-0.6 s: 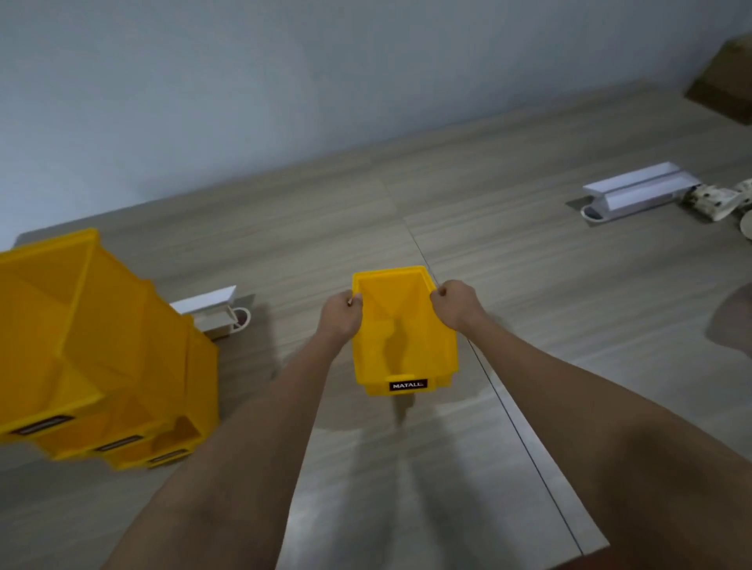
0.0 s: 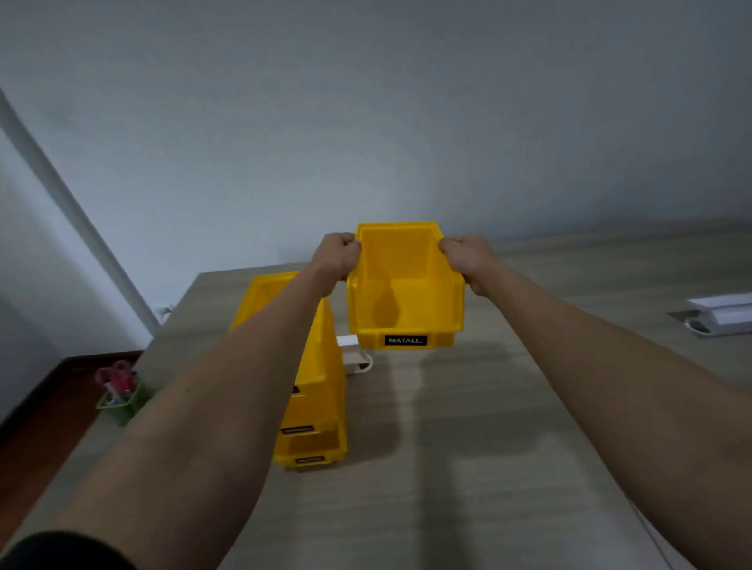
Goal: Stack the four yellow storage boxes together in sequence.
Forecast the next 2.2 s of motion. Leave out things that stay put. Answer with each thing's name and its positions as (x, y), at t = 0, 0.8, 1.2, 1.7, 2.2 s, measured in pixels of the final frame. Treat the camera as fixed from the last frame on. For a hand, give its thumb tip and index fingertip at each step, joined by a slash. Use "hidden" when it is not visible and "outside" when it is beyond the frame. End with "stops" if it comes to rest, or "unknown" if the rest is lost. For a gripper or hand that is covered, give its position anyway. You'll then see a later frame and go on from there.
yellow storage box: (404, 286) (271, 283) stops
left hand: (358, 241)/(367, 253) (219, 238)/(224, 248) (215, 243)/(230, 245) (216, 243)/(227, 244) (203, 240)/(225, 249)
right hand: (441, 244)/(438, 254) (311, 235)/(315, 244) (305, 236)/(308, 249) (304, 238)/(307, 252) (295, 232)/(298, 253)

